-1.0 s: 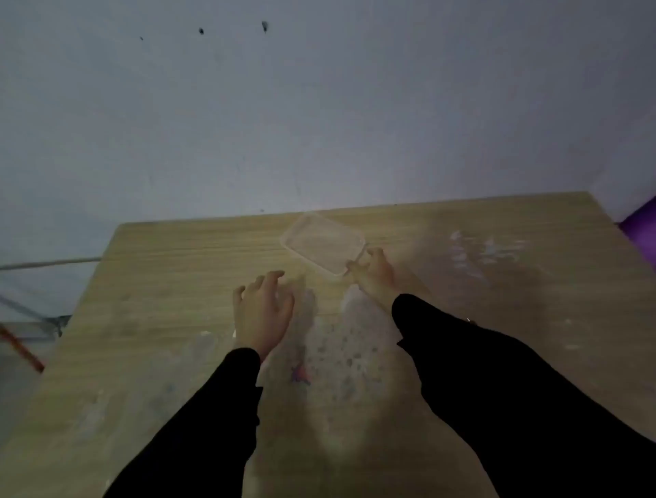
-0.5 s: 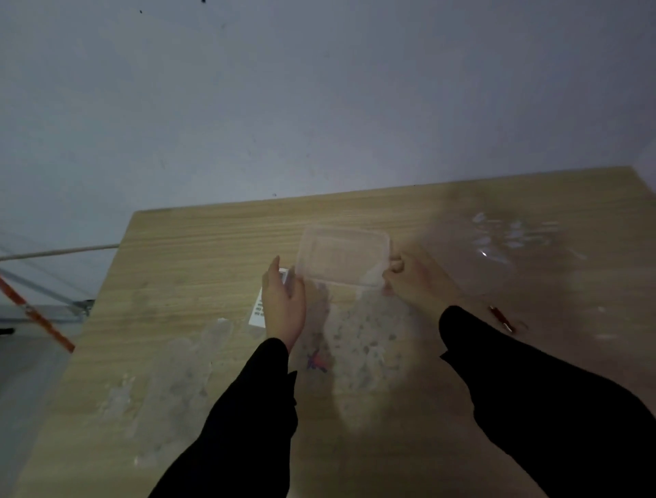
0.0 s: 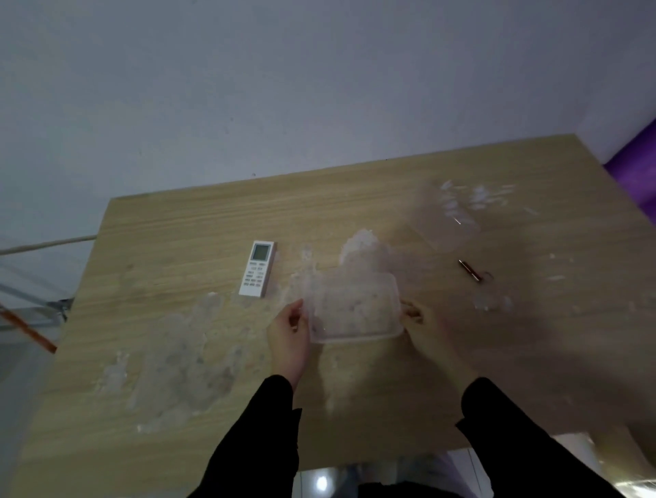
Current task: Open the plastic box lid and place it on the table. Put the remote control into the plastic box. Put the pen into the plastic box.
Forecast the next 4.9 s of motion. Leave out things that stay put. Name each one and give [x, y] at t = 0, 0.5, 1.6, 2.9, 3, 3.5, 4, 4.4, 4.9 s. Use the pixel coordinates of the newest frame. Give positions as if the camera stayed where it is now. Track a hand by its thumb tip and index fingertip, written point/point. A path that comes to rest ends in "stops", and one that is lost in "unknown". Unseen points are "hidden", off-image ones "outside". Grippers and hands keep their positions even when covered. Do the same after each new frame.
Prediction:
clear plastic box: [353, 307] [344, 326] stops
white remote control: [257, 268] [257, 270] [347, 325] [340, 340] stops
small red pen: [470, 271] [470, 271] [470, 271] [385, 300] [371, 303] [326, 310] stops
left hand: [303, 314]/[301, 301] [263, 298]/[242, 285] [323, 343]/[328, 314] [346, 322]/[346, 295] [358, 317]/[358, 295] [313, 317]/[318, 310] [311, 320]/[312, 319] [307, 315]/[313, 311] [318, 298]/[319, 289]
right hand: [400, 316]/[396, 301] [401, 323]/[395, 313] [401, 329]/[398, 330] [388, 306]/[384, 304] [372, 308]/[369, 307] [359, 305]/[355, 310] [360, 307]/[360, 314] [358, 287]/[356, 287] [436, 259]/[434, 255]

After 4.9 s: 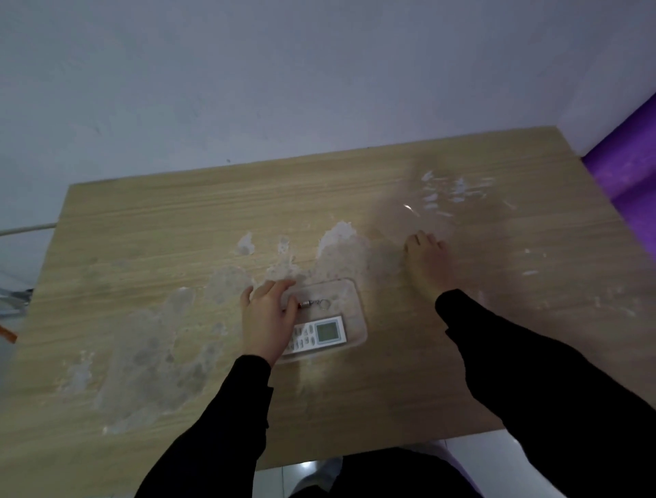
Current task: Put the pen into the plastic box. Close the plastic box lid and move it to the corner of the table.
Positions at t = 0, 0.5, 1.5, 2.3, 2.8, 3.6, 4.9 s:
clear plastic box: [321, 319] [321, 319] [321, 319] [321, 319] [321, 319] [321, 319] [471, 158]
clear plastic lid: [412, 220] [321, 279] [313, 320] [308, 318] [303, 318] [313, 321] [481, 146]
white remote control: [314, 335] [314, 335] [314, 335] [314, 335] [314, 335] [314, 335] [469, 167]
small red pen: [302, 304] [302, 304] [302, 304] [302, 304] [302, 304] [302, 304] [461, 141]
left hand: [292, 293]/[294, 283] [282, 279]/[284, 273] [276, 327]/[267, 332] [305, 322]/[285, 288] [308, 322]/[290, 286] [305, 318]/[294, 286] [453, 172]/[437, 171]
right hand: [413, 252]/[412, 248] [367, 248]/[366, 248] [356, 289]/[351, 281] [322, 309]/[331, 277] [313, 317]/[315, 283] [331, 309]/[329, 281] [517, 158]/[509, 157]

